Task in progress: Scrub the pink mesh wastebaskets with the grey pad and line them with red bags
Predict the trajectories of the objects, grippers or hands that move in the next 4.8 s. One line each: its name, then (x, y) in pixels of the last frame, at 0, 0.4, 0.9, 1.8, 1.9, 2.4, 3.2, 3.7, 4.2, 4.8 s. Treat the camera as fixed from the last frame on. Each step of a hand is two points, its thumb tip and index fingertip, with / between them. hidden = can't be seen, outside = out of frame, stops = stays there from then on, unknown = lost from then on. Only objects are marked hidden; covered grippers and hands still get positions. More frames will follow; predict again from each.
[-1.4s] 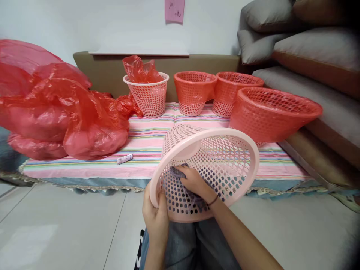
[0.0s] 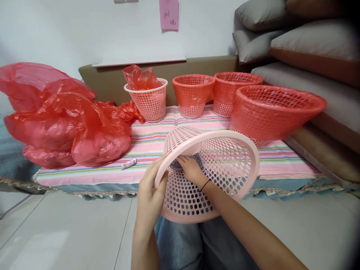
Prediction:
pink mesh wastebasket: (205, 173) (205, 171) (206, 169) (211, 170) (209, 170) (207, 171) (209, 172) (214, 178) (212, 173) (216, 168)
grey scrubbing pad: (189, 177) (187, 161) (189, 167) (192, 156) (193, 157) (190, 162) (210, 244) (202, 157) (194, 161) (193, 161)
left hand: (169, 172)/(172, 156) (167, 184)/(152, 171) (169, 187)/(155, 180) (171, 182)/(163, 172) (171, 182)/(163, 172) (168, 182)/(158, 171) (169, 182)/(159, 169) (174, 180)/(174, 160) (177, 193)/(160, 176) (178, 188)/(166, 180)

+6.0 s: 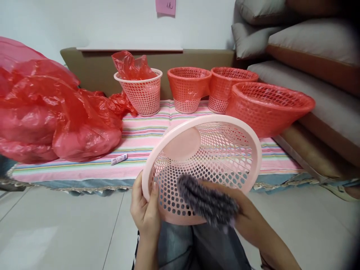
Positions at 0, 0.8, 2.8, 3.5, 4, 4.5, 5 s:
pink mesh wastebasket: (201, 168) (205, 170) (196, 160) (198, 161) (194, 167) (202, 173) (198, 172)
grey scrubbing pad: (207, 202) (189, 158) (186, 225) (172, 223) (211, 188) (198, 196) (180, 161)
left hand: (156, 181)/(145, 169) (165, 185)/(157, 170) (135, 188)/(143, 179) (137, 188)/(146, 181) (137, 192)/(144, 194) (156, 188)/(151, 199) (153, 188)/(148, 199)
right hand: (213, 201)/(195, 183) (183, 162)/(177, 156) (200, 240)/(171, 224) (186, 229)/(162, 209) (214, 200)/(192, 181) (195, 209)/(179, 189) (186, 168)/(176, 151)

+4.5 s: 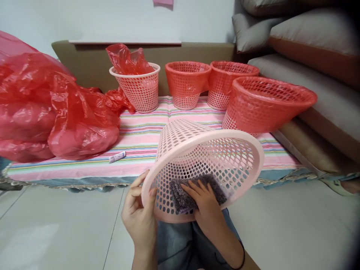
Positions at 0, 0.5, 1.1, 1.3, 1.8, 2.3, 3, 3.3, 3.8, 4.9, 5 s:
pink mesh wastebasket: (201, 170) (197, 169) (196, 168) (196, 167) (195, 166) (194, 168) (213, 163) (206, 161) (203, 161) (201, 166) (201, 166)
grey scrubbing pad: (197, 193) (178, 159) (179, 157) (180, 165) (182, 216) (192, 239) (192, 156) (185, 153) (187, 164) (186, 183) (185, 183)
left hand: (154, 186)/(149, 197) (151, 187)/(146, 197) (152, 186)/(152, 197) (152, 187)/(154, 195) (147, 187)/(149, 195) (145, 186)/(146, 192) (158, 186)/(146, 168) (171, 182)/(147, 173) (166, 182)/(141, 175) (161, 184)/(138, 177) (161, 184)/(141, 175)
right hand: (194, 206)/(178, 186) (185, 165)/(175, 148) (176, 163)/(167, 156) (179, 173)/(167, 163) (194, 233)/(168, 211) (205, 236)/(183, 220) (182, 158)/(176, 149) (176, 157)/(175, 150) (188, 172)/(175, 162) (181, 189)/(176, 181) (180, 190)/(174, 181)

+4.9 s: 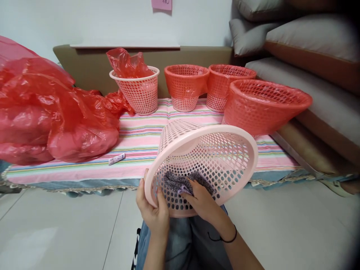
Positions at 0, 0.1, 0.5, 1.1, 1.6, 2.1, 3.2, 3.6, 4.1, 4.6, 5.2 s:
grey scrubbing pad: (186, 184) (184, 185) (180, 193) (207, 215) (185, 156) (177, 162) (177, 161) (180, 160) stops
left hand: (160, 186)/(137, 179) (160, 186)/(140, 177) (154, 187)/(140, 180) (153, 188)/(143, 179) (155, 190)/(147, 177) (154, 190)/(145, 178) (156, 192)/(148, 178) (156, 191)/(149, 178) (155, 192)/(146, 179) stops
right hand: (181, 191)/(175, 183) (179, 192)/(173, 183) (186, 208)/(170, 185) (204, 214)/(189, 204) (177, 161)/(169, 153) (182, 165)/(178, 158) (183, 163)/(180, 168) (181, 167)/(180, 167) (185, 170)/(184, 172) (181, 165)/(182, 170) (171, 163)/(167, 157)

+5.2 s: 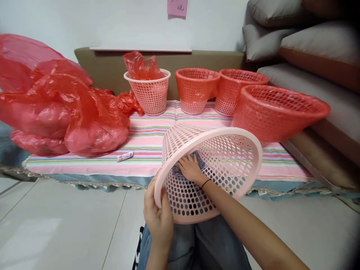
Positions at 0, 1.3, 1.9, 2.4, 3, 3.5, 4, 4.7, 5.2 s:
grey scrubbing pad: (188, 164) (188, 163) (212, 204) (226, 213) (220, 200) (227, 227) (224, 207) (187, 164) (188, 171)
left hand: (164, 189)/(157, 178) (165, 192)/(149, 179) (172, 205)/(171, 209) (220, 208)/(206, 184) (210, 201)/(190, 184) (211, 208)/(197, 187) (181, 202)/(179, 194) (165, 185)/(156, 172) (165, 187)/(157, 174)
right hand: (178, 163)/(174, 158) (185, 170)/(176, 164) (222, 206)/(213, 182) (248, 197)/(231, 178) (233, 216)/(231, 198) (235, 232)/(227, 208) (239, 202)/(231, 189) (187, 179)/(180, 166) (179, 163)/(179, 155)

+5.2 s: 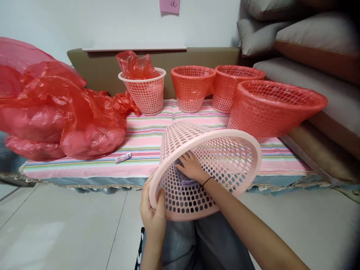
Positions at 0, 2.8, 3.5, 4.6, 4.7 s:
grey scrubbing pad: (186, 170) (181, 163) (186, 157) (186, 165) (185, 165)
right hand: (177, 163)/(176, 154) (186, 167)/(176, 163) (189, 167)/(179, 155) (176, 161)/(179, 154) (175, 162)/(178, 154)

